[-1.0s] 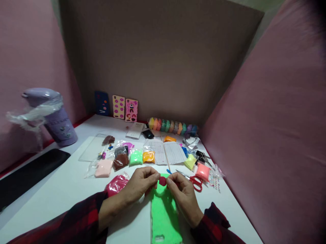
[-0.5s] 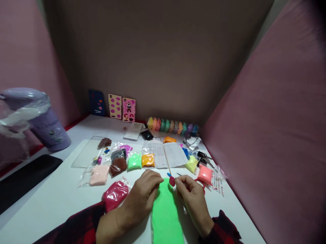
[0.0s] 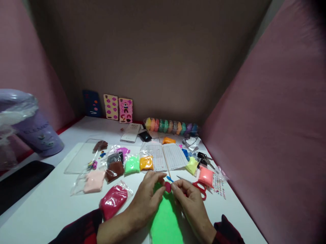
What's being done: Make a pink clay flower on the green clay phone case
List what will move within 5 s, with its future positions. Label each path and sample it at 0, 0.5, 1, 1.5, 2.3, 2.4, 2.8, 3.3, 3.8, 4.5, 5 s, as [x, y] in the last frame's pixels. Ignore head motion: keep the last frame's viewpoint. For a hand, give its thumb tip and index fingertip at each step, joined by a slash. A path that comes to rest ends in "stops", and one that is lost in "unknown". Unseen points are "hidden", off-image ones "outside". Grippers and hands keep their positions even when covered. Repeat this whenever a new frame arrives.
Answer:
left hand: [164, 187]/[168, 177] [165, 185]/[165, 182] [167, 184]/[168, 183] [163, 179]/[165, 178] [164, 181]/[167, 178] [165, 179]/[167, 176] [166, 179]/[168, 174] [162, 178]/[167, 177] [161, 181]/[166, 182] [160, 180]/[167, 182] [158, 181]/[165, 183]

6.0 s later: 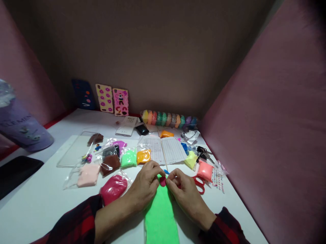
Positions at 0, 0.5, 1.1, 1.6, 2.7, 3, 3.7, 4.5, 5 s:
blue sculpting tool: [167, 172] [167, 172] [167, 172] [167, 172] [167, 172] [167, 172] [167, 172] [173, 178] [177, 177]
left hand: [155, 180]/[166, 182] [156, 179]/[165, 181] [155, 180]/[166, 184] [155, 175]/[163, 176] [152, 172]/[159, 170] [154, 180]/[161, 176] [156, 181]/[163, 181] [155, 178]/[158, 178] [155, 178]/[158, 178]
right hand: [167, 179]/[169, 184] [169, 177]/[170, 184] [170, 181]/[167, 187] [169, 180]/[166, 183] [171, 181]/[167, 180] [171, 182]/[167, 184] [183, 170]/[180, 166] [183, 175]/[179, 177] [184, 180]/[180, 183]

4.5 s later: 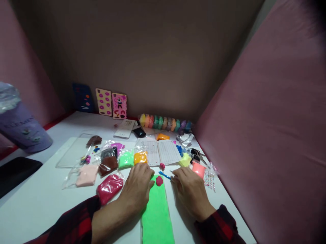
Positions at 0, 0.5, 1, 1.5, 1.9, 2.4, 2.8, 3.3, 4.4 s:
blue sculpting tool: [168, 177] [172, 176] [167, 165] [169, 174] [168, 174] [176, 194] [177, 214] [172, 213] [171, 213]
small pink clay lump: [162, 166] [162, 166] [163, 168] [161, 174] hidden hidden hidden hidden hidden
left hand: [151, 179]/[154, 179] [151, 179]/[154, 179] [153, 178]/[154, 180] [160, 181]/[165, 171] [149, 168]/[156, 169] [149, 183]/[155, 180] [151, 186]/[156, 177] [151, 186]/[156, 180] [153, 185]/[154, 185]
right hand: [178, 176]/[174, 177] [178, 181]/[175, 183] [167, 169]/[164, 168] [161, 174]/[162, 181] [169, 176]/[165, 181] [177, 190]/[167, 178] [167, 206]/[156, 196] [162, 205]/[160, 208] [164, 206]/[156, 203]

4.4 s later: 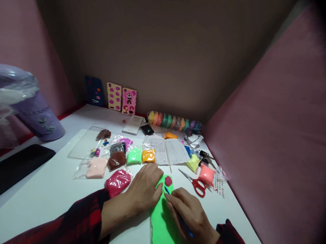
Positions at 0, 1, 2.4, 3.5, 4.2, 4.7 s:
blue sculpting tool: [179, 213] [177, 210] [178, 206] stops
left hand: [160, 183]/[161, 183] [159, 183]/[160, 182] [158, 184]/[166, 188] [159, 184]/[161, 185] stops
right hand: [171, 206]/[164, 201] [174, 202]/[166, 200] [177, 199]/[168, 195] [175, 198]/[166, 190] [175, 198]/[166, 191] [175, 201]/[166, 195]

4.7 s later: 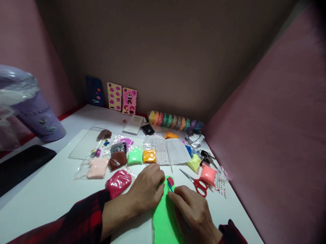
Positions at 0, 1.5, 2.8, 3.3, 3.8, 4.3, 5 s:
pink clay flower: [171, 182] [171, 182] [167, 182] [166, 187] [164, 187] [164, 187] [168, 184]
green clay phone case: [166, 213] [166, 213] [172, 217] [181, 228] [177, 228] [177, 228] [176, 225]
blue sculpting tool: [179, 207] [179, 204] [182, 198] [178, 186] stops
red-handled scissors: [197, 183] [197, 183] [197, 183] [195, 182] [195, 202] [181, 207] [185, 207]
left hand: [160, 183]/[162, 185] [161, 184]/[162, 186] [159, 184]/[158, 189] [158, 192]/[159, 193] [153, 185]/[155, 184] [152, 183]/[153, 189] [163, 194]/[162, 183]
right hand: [176, 202]/[167, 196] [176, 198]/[166, 188] [181, 183]/[172, 173] [200, 185]/[198, 189] [195, 208]/[190, 198] [179, 212]/[175, 202] [183, 212]/[179, 201]

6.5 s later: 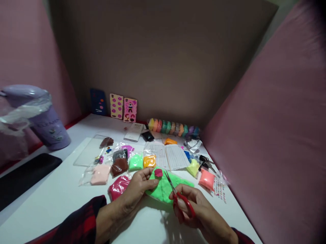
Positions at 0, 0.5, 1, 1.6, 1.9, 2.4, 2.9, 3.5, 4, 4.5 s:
green clay phone case: [169, 187] [168, 182] [164, 180] stops
red-handled scissors: [177, 195] [174, 201] [173, 195] [172, 195] [171, 195] [170, 195] stops
left hand: [163, 182]/[161, 175] [162, 177]/[163, 171] [159, 176]/[161, 170] stops
right hand: [174, 198]/[173, 202] [169, 210]/[172, 208] [168, 202]/[171, 201] [167, 202]/[169, 202] [167, 201]/[169, 201] [166, 202]/[167, 200] [165, 200]/[166, 200] [167, 199]/[166, 200] [167, 199]/[164, 200] [167, 201]/[163, 199]

